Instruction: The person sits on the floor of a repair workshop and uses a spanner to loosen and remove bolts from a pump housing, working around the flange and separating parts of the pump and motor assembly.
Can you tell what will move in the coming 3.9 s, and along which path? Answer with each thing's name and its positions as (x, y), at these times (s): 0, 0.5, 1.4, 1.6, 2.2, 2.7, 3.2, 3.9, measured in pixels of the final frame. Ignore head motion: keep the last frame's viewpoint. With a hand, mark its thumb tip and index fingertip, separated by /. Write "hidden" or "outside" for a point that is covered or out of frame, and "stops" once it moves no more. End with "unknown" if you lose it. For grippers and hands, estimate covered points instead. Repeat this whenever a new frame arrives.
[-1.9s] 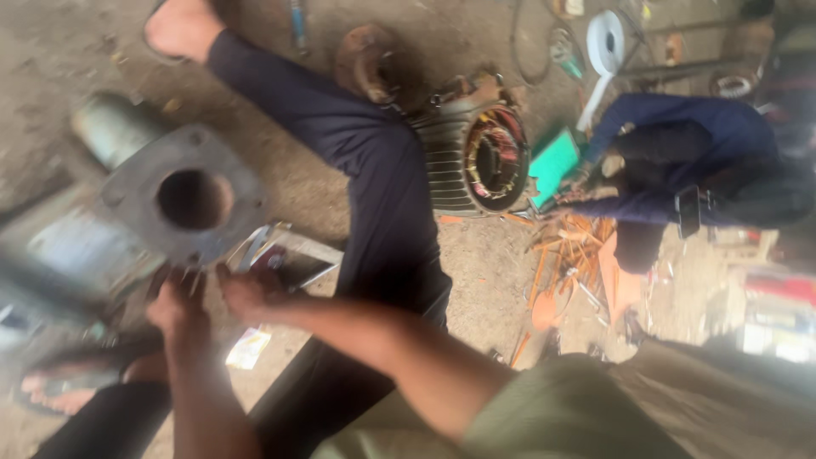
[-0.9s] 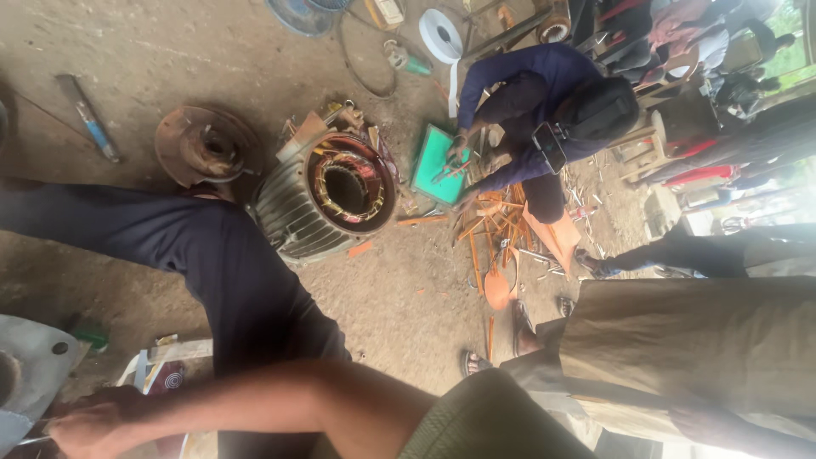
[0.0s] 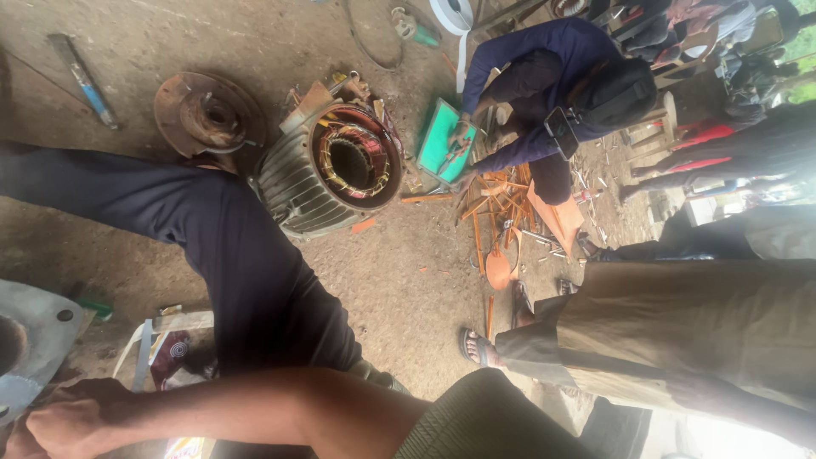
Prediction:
silver metal spanner: hidden hidden hidden (98, 360) (77, 351) (77, 340) (87, 367) (93, 373)
left hand: (64, 386)/(54, 396) (41, 402)/(41, 404) (37, 380)/(50, 384) (39, 360)/(64, 363) (58, 347)/(70, 358) (46, 348)/(54, 348) (65, 360)/(65, 360) (60, 369)/(53, 366)
right hand: (6, 455)/(22, 450) (38, 433)/(40, 433) (130, 388)/(143, 373) (120, 367)/(142, 354) (98, 352)/(110, 342) (100, 340)/(113, 331) (92, 406)/(76, 356) (79, 417)/(126, 391)

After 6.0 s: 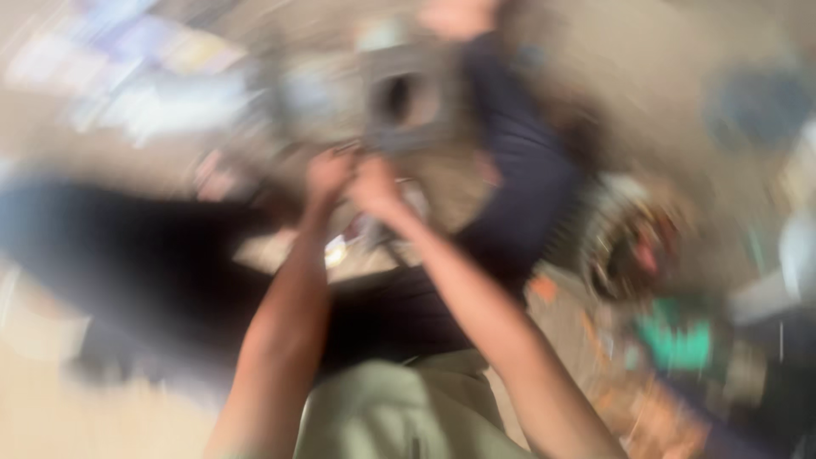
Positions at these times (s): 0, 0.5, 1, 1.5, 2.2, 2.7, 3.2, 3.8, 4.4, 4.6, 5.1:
silver metal spanner: hidden (371, 145) hidden hidden hidden hidden hidden hidden (379, 151) (379, 157) (379, 166)
left hand: (355, 158)/(352, 147) (360, 140)/(359, 133) (338, 127)/(343, 130) (361, 123)/(348, 132) (361, 144)/(358, 137) (359, 159)/(354, 146) (353, 168)/(353, 157) (341, 154)/(334, 154) (365, 152)/(360, 146) (366, 153)/(361, 150) (359, 166)/(359, 155)
right hand: (357, 171)/(350, 164) (381, 151)/(381, 146) (361, 147)/(368, 155) (375, 136)/(382, 133) (348, 179)/(369, 161) (325, 205)/(344, 187) (319, 185)/(333, 173) (328, 176)/(333, 171) (384, 160)/(393, 162) (380, 163)/(387, 162) (332, 195)/(344, 196)

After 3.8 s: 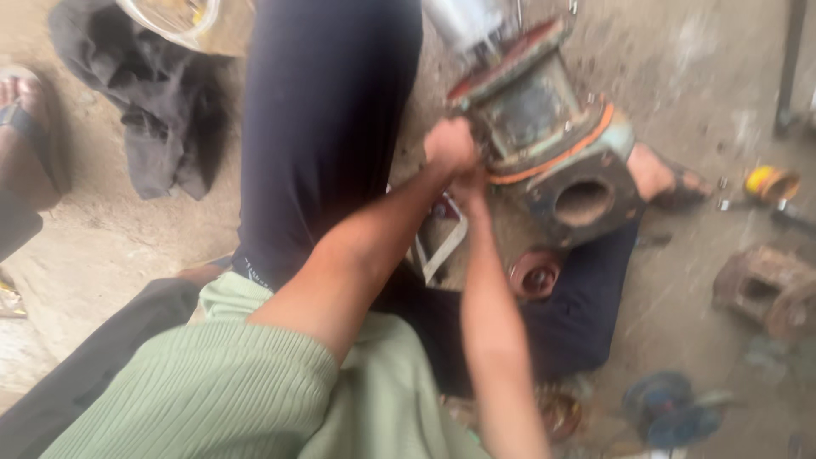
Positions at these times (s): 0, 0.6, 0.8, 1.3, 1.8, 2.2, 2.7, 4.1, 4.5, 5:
silver metal spanner: hidden (496, 185) (490, 188) (481, 191) (473, 194) (492, 188) (484, 188) (492, 187) stops
left hand: (470, 150)/(464, 142) (484, 169)/(484, 160) (483, 171)/(480, 162) (469, 172)/(477, 164) (472, 169)/(464, 162) (482, 168)/(479, 175) (482, 164)/(481, 171) (490, 158)/(485, 167) (494, 158)/(493, 162) (477, 167)/(474, 164)
right hand: (448, 154)/(450, 152) (492, 196)/(493, 201) (487, 193)/(489, 196) (429, 165)/(433, 173) (454, 214)/(454, 225) (488, 200)/(480, 207) (476, 202)/(464, 215) (489, 199)/(486, 201) (501, 192)/(493, 199) (429, 166)/(428, 177)

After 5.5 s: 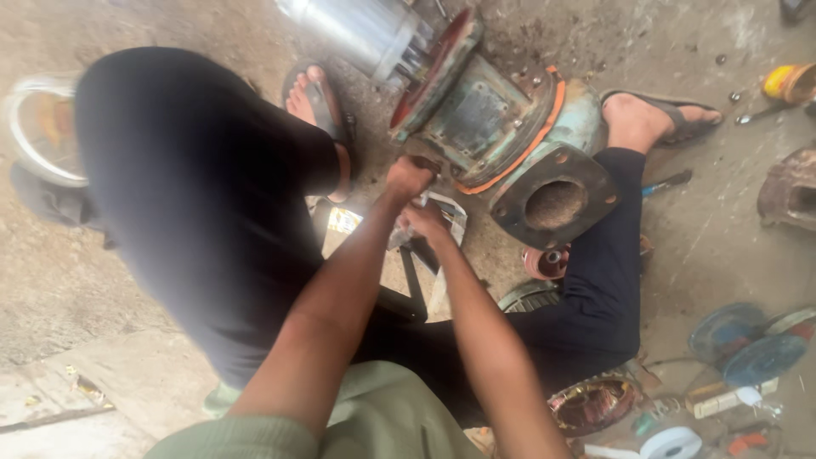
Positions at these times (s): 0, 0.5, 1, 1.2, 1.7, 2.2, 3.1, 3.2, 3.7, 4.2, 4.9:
silver metal spanner: (470, 182) (467, 182) (464, 186) (465, 188) (451, 193) hidden hidden hidden (421, 194) hidden hidden
left hand: (441, 167)/(433, 163) (463, 156)/(465, 160) (461, 160)/(465, 165) (456, 164)/(462, 168) (451, 162)/(462, 167) (443, 179)/(448, 168) (443, 148)/(444, 160) (441, 151)/(438, 161) (412, 150)/(415, 142) (397, 160)/(398, 150) (429, 147)/(434, 144)
right hand: (393, 191)/(396, 197) (470, 199)/(460, 203) (469, 195)/(461, 200) (474, 195)/(470, 201) (444, 214)/(445, 217) (459, 192)/(452, 192) (430, 194)/(417, 196) (420, 191)/(412, 193) (405, 212)/(399, 217) (396, 177)/(399, 180) (427, 196)/(420, 194)

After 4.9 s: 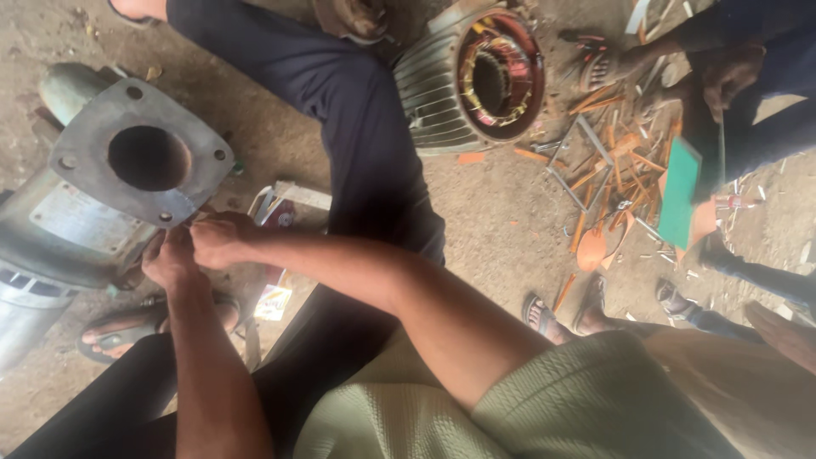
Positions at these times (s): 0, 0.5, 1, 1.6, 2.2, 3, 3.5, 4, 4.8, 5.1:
silver metal spanner: hidden hidden hidden hidden (195, 229) hidden hidden (210, 207) (242, 211) hidden
left hand: (177, 221)/(176, 214) (183, 213)/(183, 211) (179, 223)/(173, 212) (171, 217)/(180, 210) (188, 222)/(186, 211) (194, 233)/(189, 229) (203, 231)/(198, 226) (207, 194)/(207, 194) (218, 206)/(212, 201) (226, 193)/(219, 200)
right hand: (191, 253)/(199, 254) (186, 241)/(189, 238) (170, 240)/(182, 240) (137, 245)/(137, 226) (201, 262)/(191, 237) (224, 254)/(217, 231) (249, 255)/(252, 247) (234, 220)/(250, 222) (231, 229)/(252, 227) (226, 245)/(240, 242)

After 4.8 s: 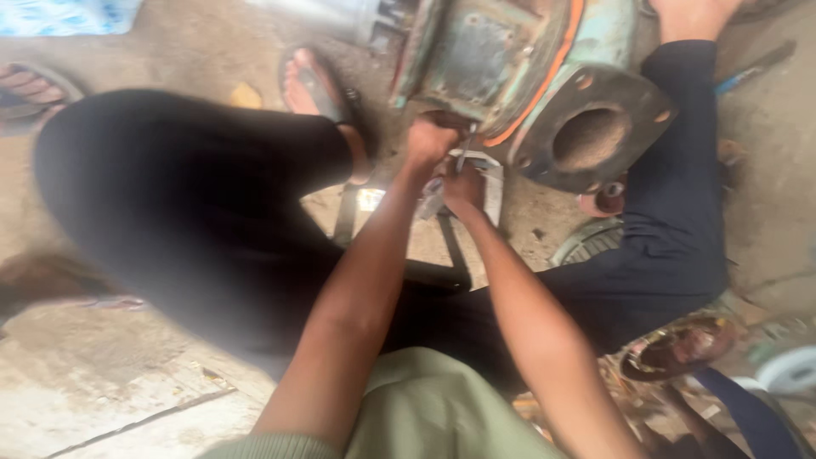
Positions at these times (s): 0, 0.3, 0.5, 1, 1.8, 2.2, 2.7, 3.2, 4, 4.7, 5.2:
silver metal spanner: (463, 152) hidden hidden hidden (493, 131) (499, 135) (475, 146) (460, 148) (454, 138) (449, 130) (445, 145)
left hand: (463, 130)/(462, 118) (477, 132)/(462, 121) (478, 126)/(467, 115) (486, 123)/(466, 115) (487, 110)/(470, 113) (486, 104)/(488, 112) (477, 103)/(475, 110) (447, 119)/(452, 113) (481, 98)/(476, 110) (452, 112)/(455, 110) (449, 121)/(448, 104)
right hand: (444, 150)/(446, 163) (427, 152)/(429, 159) (427, 162)/(431, 173) (436, 137)/(443, 151) (489, 153)/(489, 155) (508, 151)/(515, 135) (460, 176)/(461, 170) (431, 179)/(432, 185) (433, 157)/(445, 143) (440, 136)/(456, 130) (425, 143)/(426, 150)

